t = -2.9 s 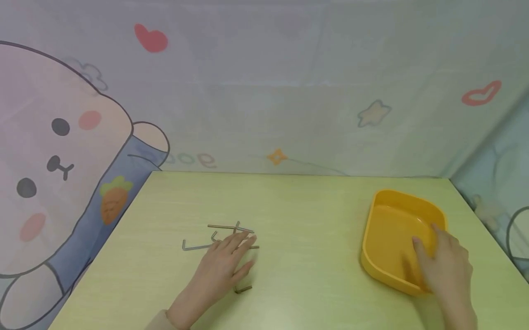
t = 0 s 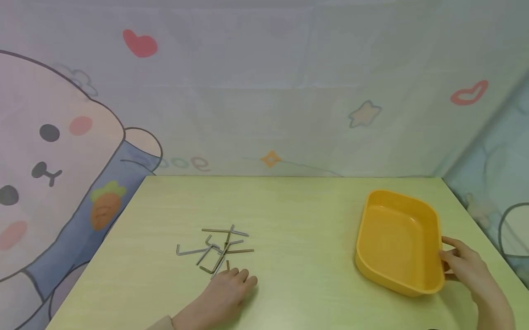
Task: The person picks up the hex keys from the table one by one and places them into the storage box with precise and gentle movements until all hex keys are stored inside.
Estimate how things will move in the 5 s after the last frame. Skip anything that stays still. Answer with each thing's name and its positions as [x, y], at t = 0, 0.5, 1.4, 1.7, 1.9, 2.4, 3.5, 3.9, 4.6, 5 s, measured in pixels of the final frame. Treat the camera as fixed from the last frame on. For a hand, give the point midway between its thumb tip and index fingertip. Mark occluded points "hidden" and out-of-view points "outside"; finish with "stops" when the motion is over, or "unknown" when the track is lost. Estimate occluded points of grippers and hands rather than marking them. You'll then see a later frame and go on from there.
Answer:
short bronze hex key: [228, 266] [235, 263] [278, 260] [293, 258] [301, 255] [320, 257] [364, 239] [382, 244] hidden hidden
left hand: [244, 281] [248, 276] [270, 268] [282, 265] [288, 261] [302, 258] [346, 240] [363, 243] [377, 239] [385, 242]

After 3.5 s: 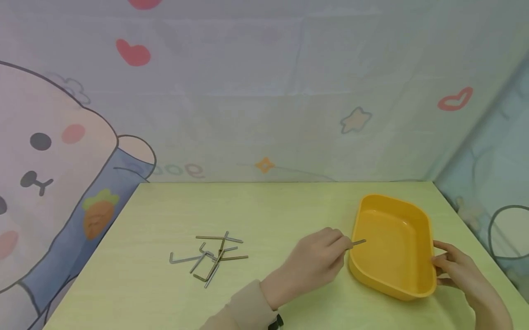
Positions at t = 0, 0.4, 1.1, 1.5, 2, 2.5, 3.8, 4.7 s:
short bronze hex key: [356, 243] [374, 248] hidden hidden hidden hidden hidden hidden
left hand: [339, 244] [356, 247] [370, 242] [378, 245] [382, 243] [381, 245] [382, 265] [392, 260]

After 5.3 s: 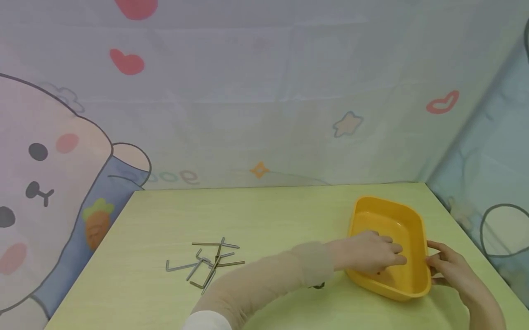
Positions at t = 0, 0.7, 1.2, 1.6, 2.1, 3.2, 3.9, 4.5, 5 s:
left hand: [384, 261] [371, 261] [361, 270] [347, 278] [329, 280] [291, 270] [260, 260] [247, 257] [241, 256]

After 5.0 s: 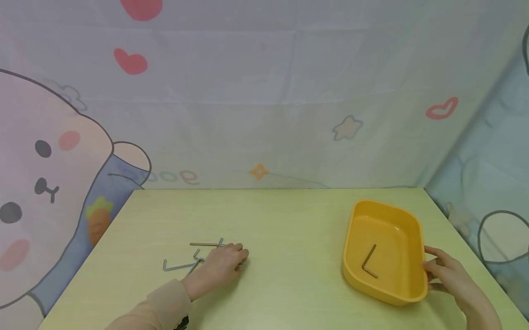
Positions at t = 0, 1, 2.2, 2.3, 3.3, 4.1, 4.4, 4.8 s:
left hand: [238, 257] [238, 256] [245, 252] [247, 251] [270, 243] [302, 239] [312, 237] [327, 234]

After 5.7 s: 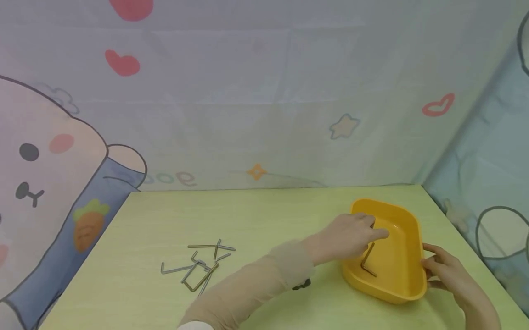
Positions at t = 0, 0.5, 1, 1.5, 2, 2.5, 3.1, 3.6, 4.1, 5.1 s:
left hand: [368, 232] [385, 243] [393, 259] [390, 265] [383, 266] [381, 267] [380, 267] [381, 263] [366, 258] [324, 257]

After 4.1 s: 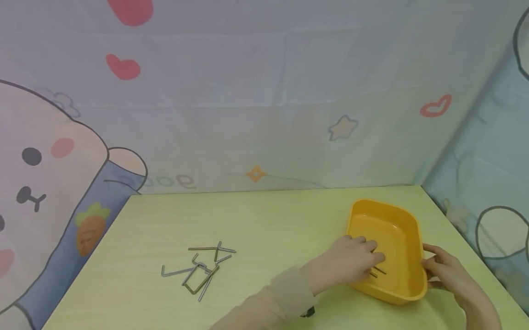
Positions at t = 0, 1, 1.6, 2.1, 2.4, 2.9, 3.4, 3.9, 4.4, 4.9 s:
left hand: [366, 259] [324, 258] [293, 252] [268, 253] [254, 252] [235, 256] [221, 257] [217, 263] stops

